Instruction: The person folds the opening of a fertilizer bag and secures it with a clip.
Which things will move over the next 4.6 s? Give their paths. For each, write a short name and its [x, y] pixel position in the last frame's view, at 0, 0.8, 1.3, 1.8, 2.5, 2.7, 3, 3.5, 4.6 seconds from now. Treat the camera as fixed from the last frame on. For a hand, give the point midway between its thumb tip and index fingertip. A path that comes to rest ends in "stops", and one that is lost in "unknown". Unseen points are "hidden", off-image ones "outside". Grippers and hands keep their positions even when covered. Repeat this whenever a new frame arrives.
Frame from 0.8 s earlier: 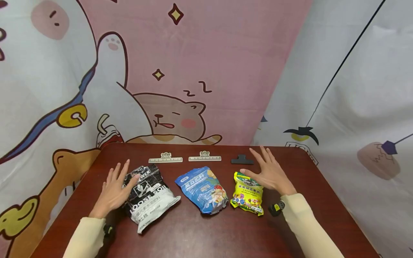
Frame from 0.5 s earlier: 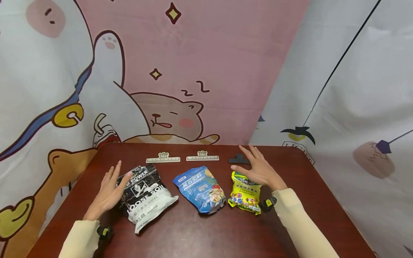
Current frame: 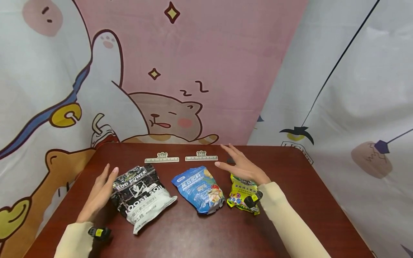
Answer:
left hand: [115, 167] [102, 172] [104, 181] [110, 192] [114, 196] [114, 196] stops
right hand: [224, 155] [196, 153] [184, 155] [173, 156] [167, 163] [164, 165] [159, 168] [156, 173] [158, 172]

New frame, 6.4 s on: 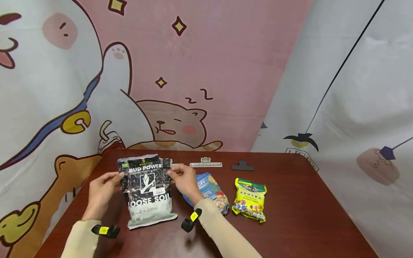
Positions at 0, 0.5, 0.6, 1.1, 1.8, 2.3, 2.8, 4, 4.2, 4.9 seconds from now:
left hand: [125, 173] [125, 166] [126, 166] [125, 167] [120, 168] [120, 169] [120, 165] [121, 171] [121, 170] [123, 167]

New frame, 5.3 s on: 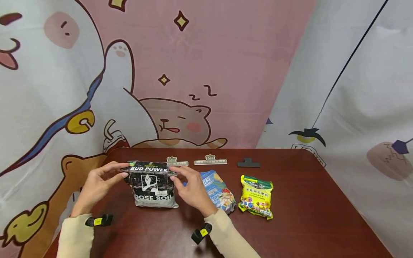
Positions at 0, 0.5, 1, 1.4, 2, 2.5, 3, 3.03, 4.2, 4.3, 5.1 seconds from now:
left hand: [131, 169] [130, 175] [133, 174] [144, 176] [152, 176] [151, 179] [149, 179] [148, 179] [145, 180] [145, 180] [139, 179]
right hand: [173, 174] [172, 177] [171, 177] [165, 177] [154, 176] [154, 177] [155, 179] [155, 179] [159, 180] stops

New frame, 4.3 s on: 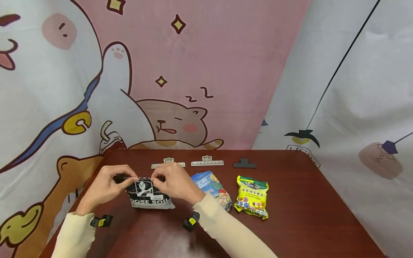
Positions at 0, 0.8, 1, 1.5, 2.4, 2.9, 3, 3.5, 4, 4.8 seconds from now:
left hand: [142, 181] [136, 179] [136, 180] [133, 178] [128, 177] [128, 175] [127, 174] [125, 175] stops
right hand: [156, 180] [159, 181] [158, 180] [163, 180] [167, 179] [167, 178] [168, 178] [171, 179] stops

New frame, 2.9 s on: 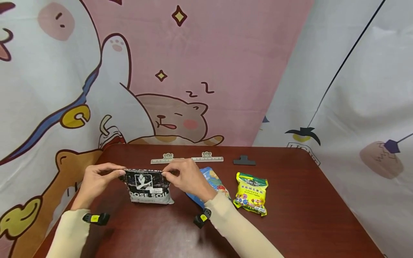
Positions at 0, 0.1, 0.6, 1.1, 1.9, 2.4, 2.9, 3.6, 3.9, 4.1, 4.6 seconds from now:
right hand: [166, 174] [167, 175] [170, 176] [170, 178] [171, 176] [174, 166] [170, 160] [172, 158] stops

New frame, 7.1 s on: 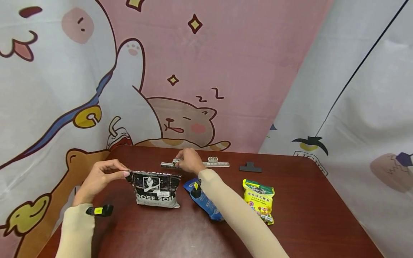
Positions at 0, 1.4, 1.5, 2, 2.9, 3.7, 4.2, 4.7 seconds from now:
long white clip: [176, 165] [182, 162] [181, 161] [177, 161] [161, 166] [149, 171] [146, 172] [144, 173]
right hand: [180, 162] [187, 156] [187, 155] [183, 154] [168, 160] [158, 166] [154, 167] [152, 169]

